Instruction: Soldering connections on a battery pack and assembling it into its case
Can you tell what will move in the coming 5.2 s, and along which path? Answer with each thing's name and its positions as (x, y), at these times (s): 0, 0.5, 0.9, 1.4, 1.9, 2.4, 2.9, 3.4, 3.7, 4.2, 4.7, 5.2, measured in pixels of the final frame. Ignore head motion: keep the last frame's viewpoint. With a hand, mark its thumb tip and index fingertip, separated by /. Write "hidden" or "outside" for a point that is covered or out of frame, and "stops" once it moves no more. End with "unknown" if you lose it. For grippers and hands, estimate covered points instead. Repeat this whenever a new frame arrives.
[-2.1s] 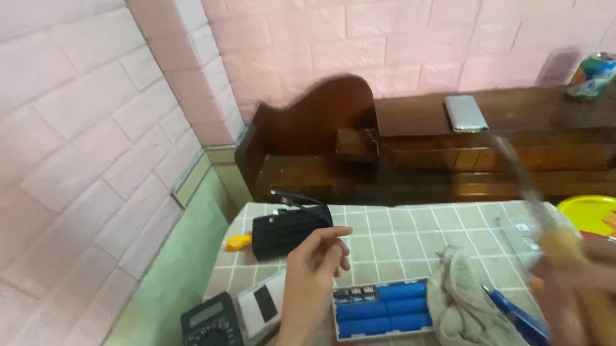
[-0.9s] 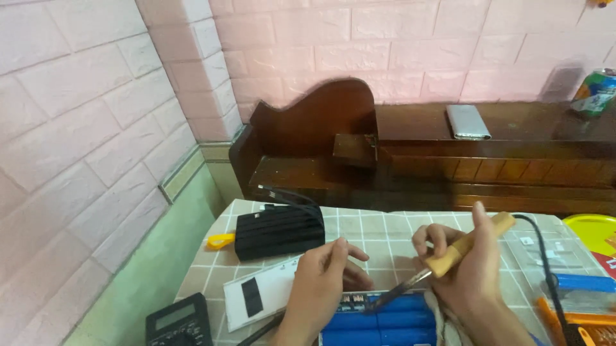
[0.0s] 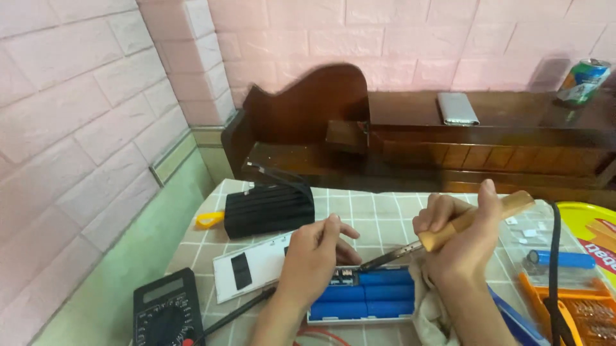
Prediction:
wooden-handled soldering iron: (447, 234) (440, 233) (437, 236) stops
right hand: (490, 183)/(447, 232) (479, 179)/(435, 236) (462, 183)/(425, 242) (458, 184)/(421, 242) (450, 186)/(418, 243) (451, 187)/(420, 244) (450, 187)/(420, 243) (451, 187)/(420, 243) (450, 187)/(422, 243) (448, 188)/(421, 243) stops

